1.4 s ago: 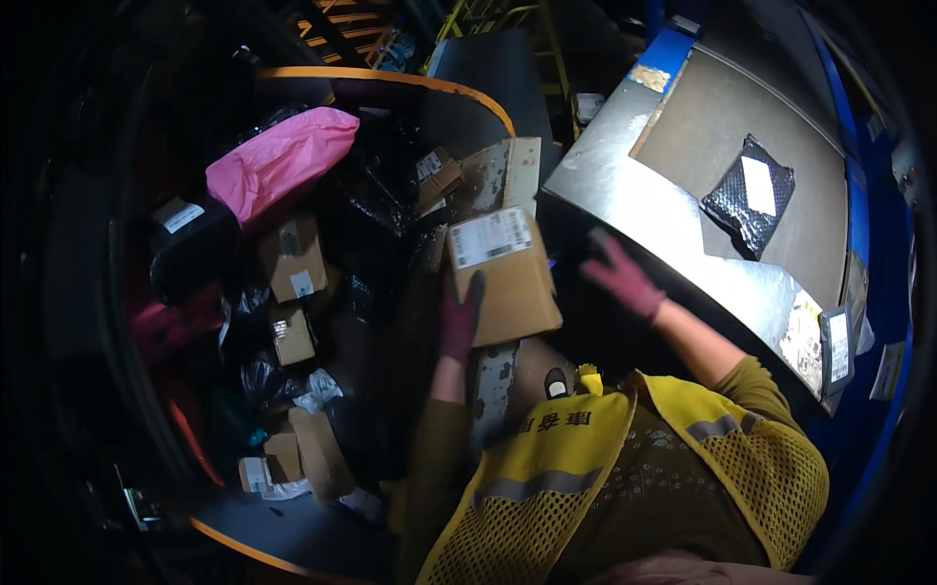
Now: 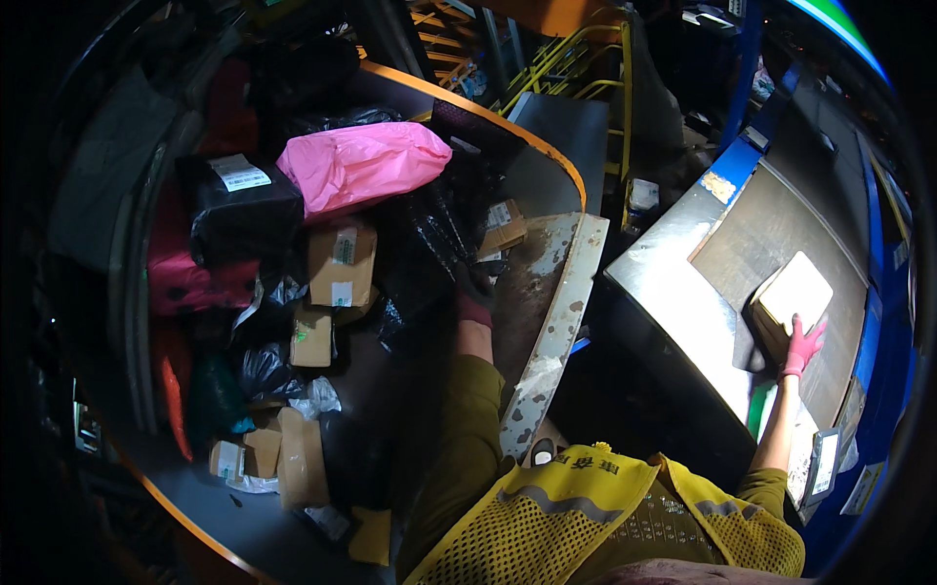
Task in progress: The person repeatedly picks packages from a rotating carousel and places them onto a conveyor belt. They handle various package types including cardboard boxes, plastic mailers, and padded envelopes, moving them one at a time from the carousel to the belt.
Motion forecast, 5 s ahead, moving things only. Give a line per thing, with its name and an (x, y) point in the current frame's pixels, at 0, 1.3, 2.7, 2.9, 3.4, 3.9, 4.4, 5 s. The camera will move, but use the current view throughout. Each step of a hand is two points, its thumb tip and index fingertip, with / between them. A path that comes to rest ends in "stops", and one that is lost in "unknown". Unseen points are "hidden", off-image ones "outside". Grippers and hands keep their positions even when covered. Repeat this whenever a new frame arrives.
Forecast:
bulky black wrapped parcel: (242, 205) (663, 350) hidden hidden hidden hidden hidden hidden
light pink plastic mailer: (363, 165) (469, 331) (680, 347) (745, 305) (796, 308) (842, 246) (842, 246) hidden
small black wrapped parcel: hidden (334, 408) (334, 408) (334, 408) (337, 415) (581, 430) (780, 297) (844, 175)
left hand: (459, 262)/(468, 263) (482, 358)/(449, 338) (624, 378)/(600, 344) (587, 371)/(547, 326) (409, 384)/(396, 396) (589, 394)/(582, 361) (356, 339)/(341, 333) (391, 331)/(385, 321)
right hand: (795, 314)/(812, 312) (708, 355)/(731, 311) (711, 360)/(687, 349) (786, 322)/(774, 309) (767, 302)/(801, 287) (613, 394)/(633, 328) (787, 319)/(803, 329) (631, 317)/(645, 283)

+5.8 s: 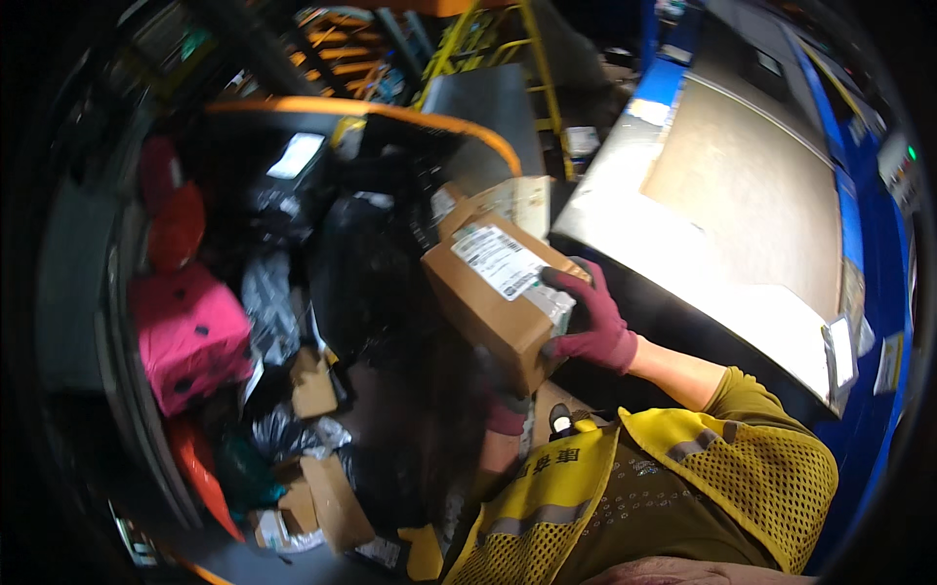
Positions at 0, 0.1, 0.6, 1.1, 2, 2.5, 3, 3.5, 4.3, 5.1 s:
labelled cardboard box: (505, 292) (573, 255) (775, 193) (779, 196) hidden hidden hidden hidden hidden hidden
long black wrapped parcel: (348, 263) (348, 263) (348, 263) (348, 263) (642, 242) (776, 220) (799, 123) (799, 123) hidden hidden
black bubble mailer: (409, 288) (409, 288) (409, 288) (409, 288) (409, 288) (402, 307) (581, 286) (743, 214) (769, 163) (769, 163)
black bubble mailer: hidden hidden hidden hidden hidden (395, 192) (395, 192) (399, 193) (460, 268) (630, 233)
black bubble mailer: hidden hidden hidden hidden hidden hidden hidden hidden (396, 323) (456, 254)
left hand: (524, 343)/(497, 324) (553, 314)/(537, 293) (720, 194)/(734, 205) (526, 283)/(503, 252) (566, 241)/(542, 220) (455, 282)/(407, 273) (534, 313)/(538, 296) (449, 200)/(395, 204) (462, 293)/(423, 285) (489, 295)/(459, 289)
right hand: (548, 351)/(552, 278) (605, 335)/(631, 259) (756, 233)/(786, 214) (733, 277)/(759, 247) (687, 276)/(663, 267) (778, 225)/(784, 229) (630, 292)/(599, 275) (764, 223)/(747, 218) (565, 282)/(567, 241) (676, 263)/(663, 251)

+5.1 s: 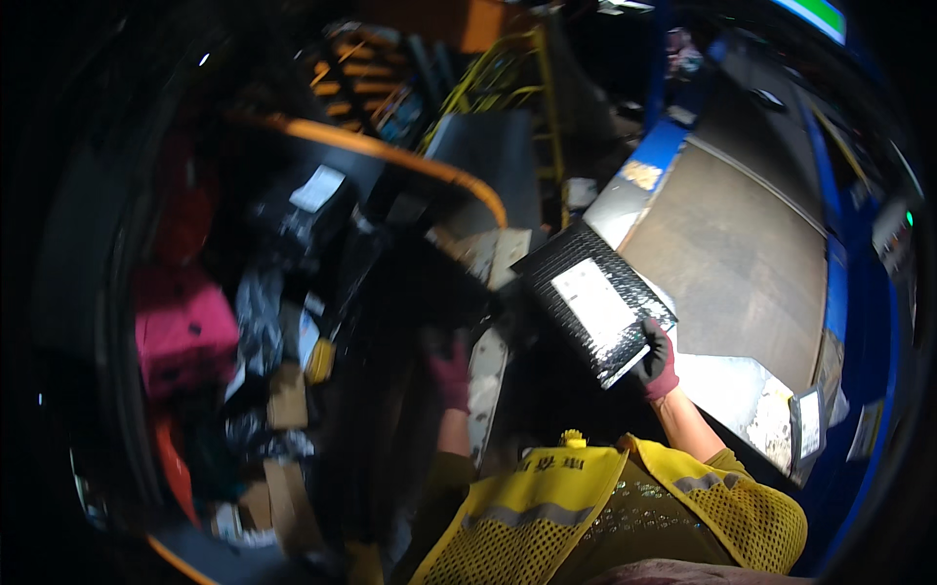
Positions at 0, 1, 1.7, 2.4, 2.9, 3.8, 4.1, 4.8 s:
black bubble mailer: (593, 300) (751, 237) (751, 237) hidden hidden hidden hidden hidden
black bubble mailer: (432, 297) (508, 358) (737, 276) (751, 170) (751, 170) hidden hidden hidden
black bubble mailer: (406, 205) (406, 205) (415, 207) (548, 286) (729, 293) (745, 156) hidden hidden
small cardboard box: (451, 246) (451, 246) (451, 246) (451, 246) (439, 257) (578, 293) (715, 265) (742, 284)
large black plastic parcel: (303, 215) (303, 215) (303, 215) (303, 215) (303, 215) (303, 215) (301, 206) (491, 334)
left hand: (460, 337)/(434, 328) (482, 365)/(482, 346) (404, 192)/(393, 153) (508, 334)/(504, 307) (439, 281)/(420, 244) (406, 253)/(349, 241) (346, 239)/(329, 247) (549, 413)/(538, 398)
right hand: (643, 328)/(632, 315) (564, 387)/(544, 351) (761, 306)/(750, 306) (614, 304)/(599, 287) (763, 318)/(754, 315) (632, 309)/(624, 294) (744, 287)/(729, 282) (559, 321)/(568, 292)

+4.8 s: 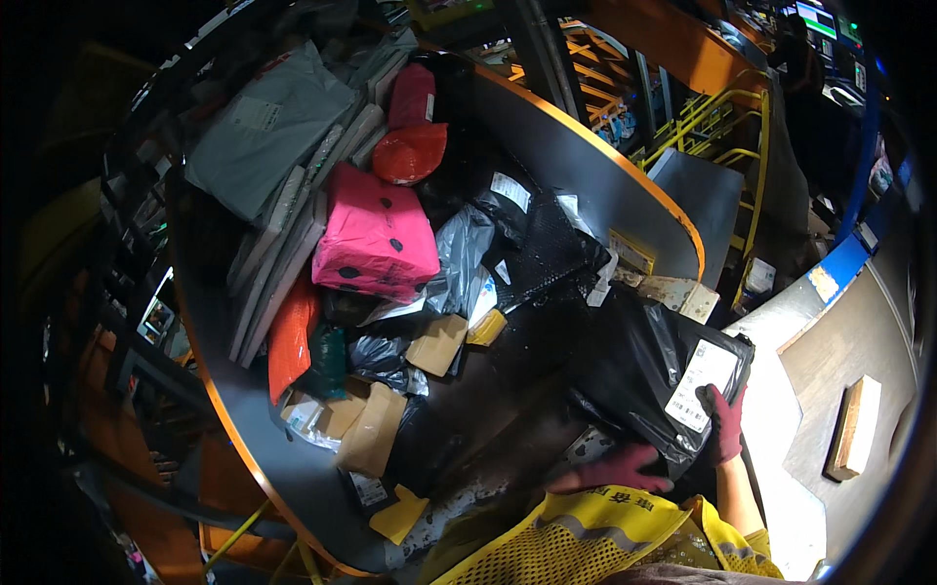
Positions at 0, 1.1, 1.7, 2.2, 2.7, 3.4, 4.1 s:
large black plastic parcel: (659, 373) (829, 410) (866, 421) stops
black bubble mailer: hidden (560, 344) (586, 342) (719, 378) (757, 373) (727, 411) (843, 437)
black bubble mailer: hidden hidden (569, 320) (569, 320) (578, 333) (704, 351) (688, 362)
left hand: (664, 466)/(661, 449) (613, 357)/(591, 339) (571, 374)/(575, 367) (586, 381)/(583, 378) (531, 344)/(518, 342) (595, 362)/(624, 363) (623, 393)/(645, 388)
right hand: (713, 389)/(729, 367) (859, 473)/(861, 460) (760, 410)/(787, 396) (721, 414)/(720, 402) (728, 439)/(743, 417) (718, 486)/(741, 444) (820, 439)/(842, 418)

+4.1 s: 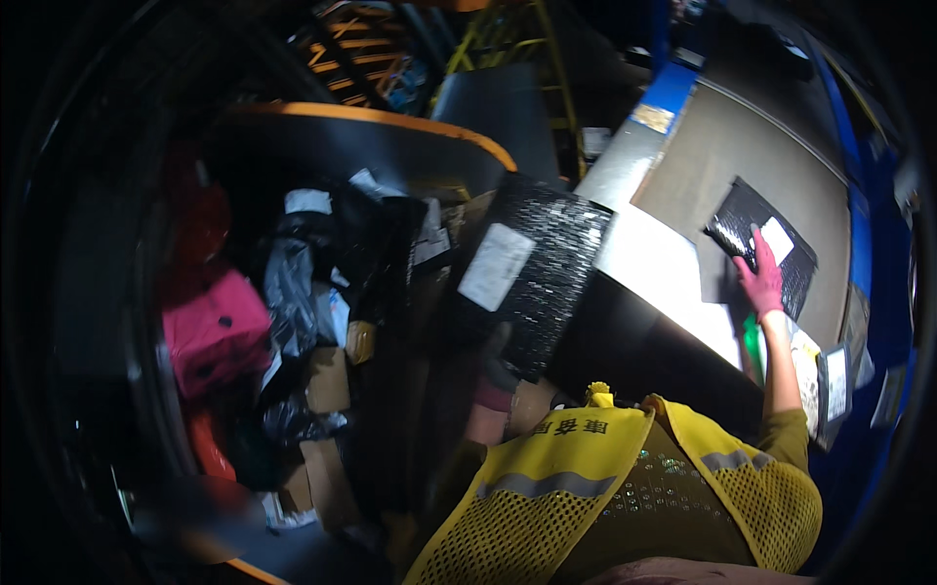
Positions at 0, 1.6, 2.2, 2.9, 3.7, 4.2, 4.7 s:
black bubble mailer: (527, 275) (761, 250) (761, 250) hidden hidden hidden hidden
black bubble mailer: (388, 260) (575, 294) (615, 279) (751, 248) (751, 248) (751, 248) hidden
black bubble mailer: hidden (376, 274) (377, 273) (526, 331) (601, 287) (752, 238) (789, 107)
black bubble mailer: hidden (413, 243) (413, 243) (413, 243) (402, 277) (476, 279) (582, 286)
left hand: (501, 326)/(522, 308) (545, 369)/(523, 334) (389, 242)/(369, 240) (588, 368)/(584, 336) (434, 318)/(417, 301) (480, 355)/(478, 346) (448, 323)/(405, 327)
right hand: (736, 258)/(749, 229) (615, 313)/(610, 288) (657, 293)/(644, 285) (634, 288)/(602, 301) (680, 301)/(664, 294) (759, 258)/(749, 247) (607, 321)/(603, 310)

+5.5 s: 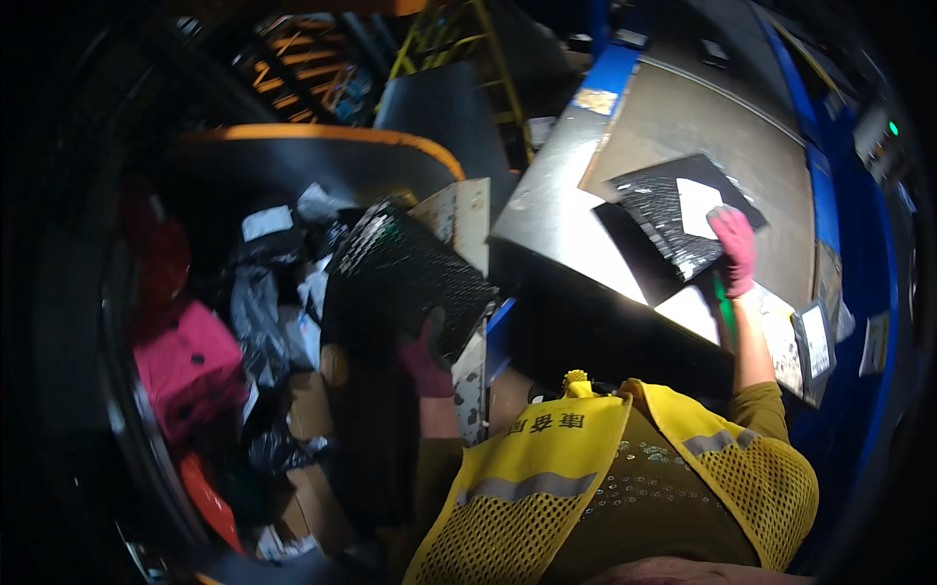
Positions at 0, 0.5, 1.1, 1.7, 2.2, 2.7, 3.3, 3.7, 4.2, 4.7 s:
black bubble mailer: (688, 215) (708, 216) (708, 216) (708, 216) (708, 216) hidden hidden hidden hidden hidden
black bubble mailer: (407, 285) (522, 316) (560, 279) (716, 210) (716, 210) (716, 210) hidden hidden hidden hidden
black bubble mailer: hidden (355, 298) (381, 267) (495, 285) (503, 298) (654, 233) (709, 205) (709, 205) (709, 205) hidden
white padded envelope: hidden (312, 293) (312, 293) (312, 293) (355, 297) (434, 279) (514, 310) (517, 301) (673, 219) (704, 215)
black bubble mailer: hidden hidden (290, 268) (290, 268) (290, 268) (290, 268) (290, 268) (320, 269) (405, 290) (450, 294)
left hand: (438, 317)/(411, 301) (484, 336)/(481, 314) (382, 312)/(378, 308) (535, 349)/(534, 333) (360, 306)/(317, 316) (436, 307)/(426, 297) (437, 287)/(413, 270) (370, 289)/(349, 282) (467, 338)/(460, 311) (511, 329)/(523, 318)
right hand: (717, 241)/(711, 218) (578, 300)/(565, 294) (621, 290)/(610, 284) (629, 251)/(593, 263) (572, 313)/(562, 301) (693, 249)/(683, 240) (576, 299)/(569, 298) (583, 297)/(571, 281) (700, 238)/(690, 233) (609, 321)/(603, 281)

